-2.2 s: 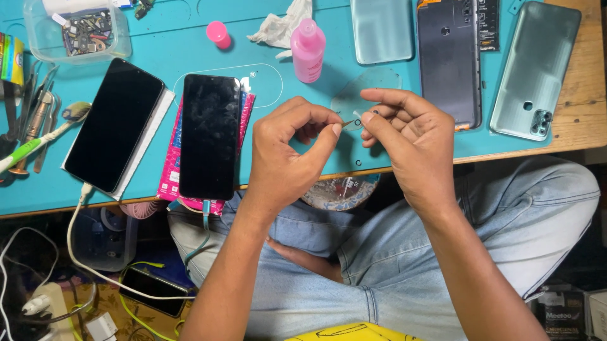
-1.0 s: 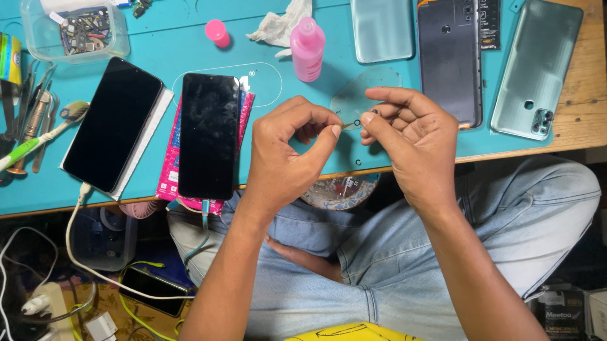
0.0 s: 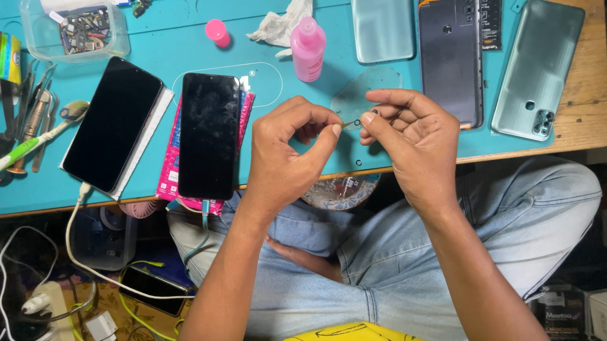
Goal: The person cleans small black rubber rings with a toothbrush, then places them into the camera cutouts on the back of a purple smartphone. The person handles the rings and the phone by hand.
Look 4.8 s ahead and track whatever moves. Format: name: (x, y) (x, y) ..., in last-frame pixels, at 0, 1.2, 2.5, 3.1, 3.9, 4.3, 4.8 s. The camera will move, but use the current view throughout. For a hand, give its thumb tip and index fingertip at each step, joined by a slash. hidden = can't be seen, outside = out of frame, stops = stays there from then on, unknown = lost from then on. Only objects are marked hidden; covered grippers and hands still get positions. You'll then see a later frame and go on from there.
left hand: (334, 126)/(340, 133) (346, 120)/(341, 127) (327, 125)/(338, 127) (332, 125)/(345, 126) stops
right hand: (365, 115)/(369, 97) (359, 122)/(361, 110) (359, 122)/(361, 112) (368, 111)/(367, 102) stops

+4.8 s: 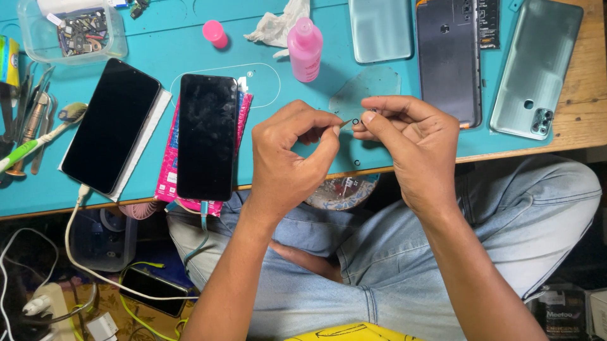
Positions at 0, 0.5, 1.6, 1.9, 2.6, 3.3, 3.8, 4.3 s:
clear camera lens cover with black rings: (363, 117) (363, 117) (363, 115) (363, 115) (349, 121) stops
small metal blade: (342, 124) (342, 123) (344, 125) (344, 125) (335, 112) (308, 103) stops
left hand: (331, 128)/(344, 129) (331, 126)/(342, 128) (332, 128)/(343, 132) (332, 128)/(345, 129) (324, 117)/(332, 119) (305, 128)/(296, 166) unknown
right hand: (365, 113)/(364, 103) (364, 112)/(364, 104) (368, 110)/(368, 102) (368, 110)/(367, 102) (381, 118)/(366, 97) (395, 96)/(393, 102) (358, 124)/(360, 108) (359, 127)/(362, 116)

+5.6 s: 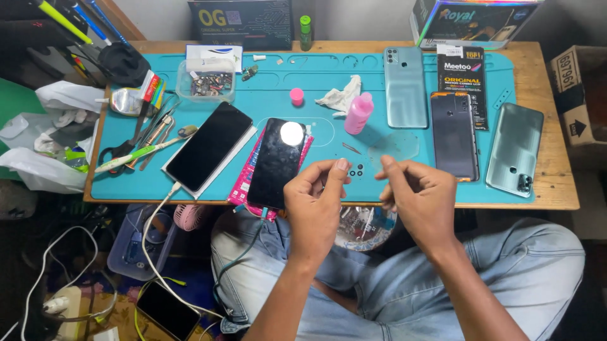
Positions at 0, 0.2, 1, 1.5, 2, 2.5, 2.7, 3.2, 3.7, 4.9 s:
clear camera lens cover with black rings: (355, 170) (360, 167) (346, 175) (366, 171) (362, 165) (376, 172) (390, 172) (398, 171) (385, 198) (392, 169)
green and white toothbrush: (145, 151) (145, 151) (145, 151) (145, 151) (137, 148) (339, 197) (356, 195) (371, 207) (368, 179) (371, 205)
left hand: (345, 160)/(351, 163) (351, 166)/(356, 168) (342, 165)/(343, 165) (328, 162)/(335, 173) (145, 154)/(142, 144) (332, 212)/(345, 188) (348, 217)/(362, 192) (355, 218)/(370, 193) (385, 198)/(387, 187) (354, 216)/(373, 191)
right hand: (378, 162)/(374, 162) (361, 174)/(362, 165) (391, 171)/(391, 152) (369, 182)/(370, 174) (367, 175)/(363, 166) (380, 180)/(373, 165) (397, 183)/(387, 165) (405, 182)/(394, 168) (396, 197)/(373, 183) (432, 177)/(394, 160)

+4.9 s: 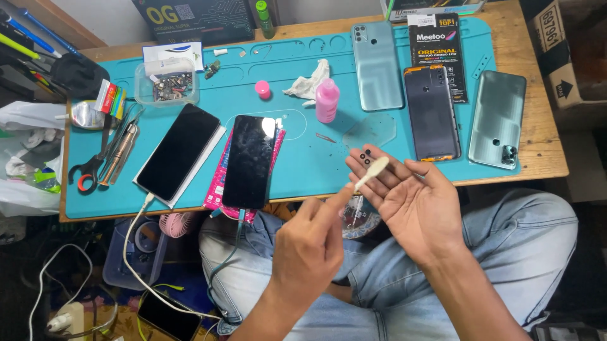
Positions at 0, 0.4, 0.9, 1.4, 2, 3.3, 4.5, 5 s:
clear camera lens cover with black rings: (366, 157) (366, 158) (368, 161) (358, 161) (362, 171) (357, 144) (358, 148) (359, 143)
green and white toothbrush: (347, 197) (349, 197) (212, 165) (118, 168) (136, 165) stops
left hand: (331, 211)/(346, 183) (331, 212)/(345, 184) (204, 174)/(208, 158) (118, 167)/(109, 150) (353, 165)/(356, 169) (344, 139)/(349, 138) (346, 147)/(350, 146) (346, 146)/(350, 144)
right hand: (406, 162)/(368, 148) (410, 162)/(369, 150) (376, 168)/(367, 151) (363, 164)/(364, 149) (374, 167)/(373, 156) (359, 153)/(369, 136) (360, 155)/(369, 141) (361, 148)/(372, 137)

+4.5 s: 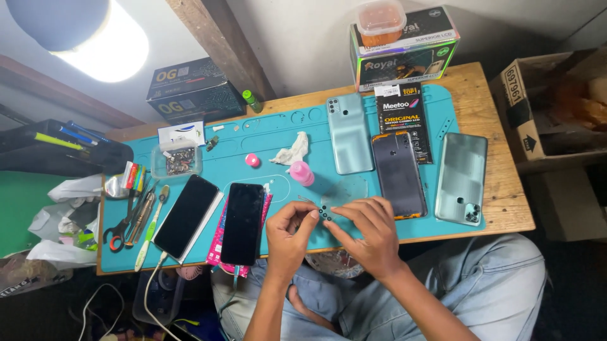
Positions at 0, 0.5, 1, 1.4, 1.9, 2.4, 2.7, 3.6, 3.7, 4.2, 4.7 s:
clear camera lens cover with black rings: (324, 212) (325, 208) (330, 212) (329, 211) (325, 219) (324, 223) (321, 227) (337, 237) (344, 238) (331, 243) (314, 241)
purple smartphone back cover: (398, 174) (398, 174) (398, 174) (398, 174) (398, 174) (398, 174) (398, 174) (398, 174) (398, 174) (394, 171) (402, 197)
left hand: (316, 210)/(319, 209) (314, 210)/(317, 209) (306, 211)/(320, 211) (312, 213)/(322, 214) (305, 215)/(313, 221) (309, 221)/(316, 216) (304, 227)/(312, 207) (326, 230)/(331, 232) (332, 232)/(339, 232) (319, 243)/(325, 247) (304, 244)/(310, 246)
right hand: (326, 219)/(331, 209) (327, 211)/(334, 204) (329, 214)/(341, 208) (325, 216)/(341, 207) (322, 223)/(339, 215) (325, 227)/(340, 221) (322, 234)/(338, 224) (350, 229)/(348, 237) (355, 231)/(354, 239) (369, 190)/(417, 146) (408, 202)/(409, 175)

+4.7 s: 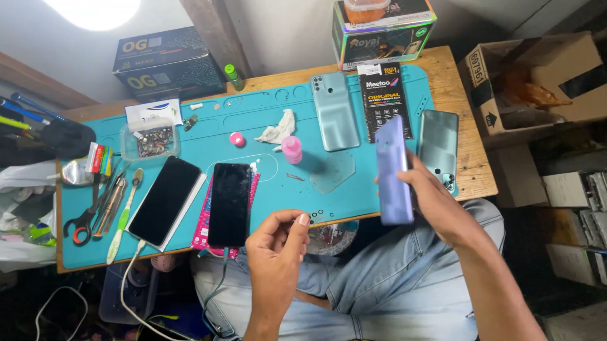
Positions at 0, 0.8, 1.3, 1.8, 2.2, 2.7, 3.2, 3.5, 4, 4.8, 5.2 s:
clear camera lens cover with black rings: (316, 215) (306, 208) (303, 205) (307, 205) (310, 203) (319, 215) (326, 204) (326, 210) (329, 211) (338, 192) (339, 187)
purple smartphone back cover: (394, 170) (361, 233) (355, 231) (356, 232) (353, 231) (351, 233) (352, 230) (354, 236) (356, 237) (358, 221) (357, 217)
left hand: (306, 218)/(311, 221) (294, 212)/(301, 204) (292, 203)/(296, 198) (295, 202)/(298, 195) (304, 202)/(301, 189) (321, 215)/(317, 203) (318, 206)/(318, 192) (321, 209)/(319, 196) (324, 211)/(322, 198) (335, 196)/(335, 188) (332, 188)/(332, 181)
right hand: (403, 172)/(398, 149) (378, 223)/(341, 216) (368, 223)/(335, 219) (371, 223)/(334, 217) (372, 222)/(334, 211) (342, 222)/(334, 214) (332, 204)/(337, 209) (332, 209)/(342, 213) (334, 212)/(344, 214) (346, 198)/(352, 197) (346, 191)/(352, 190)

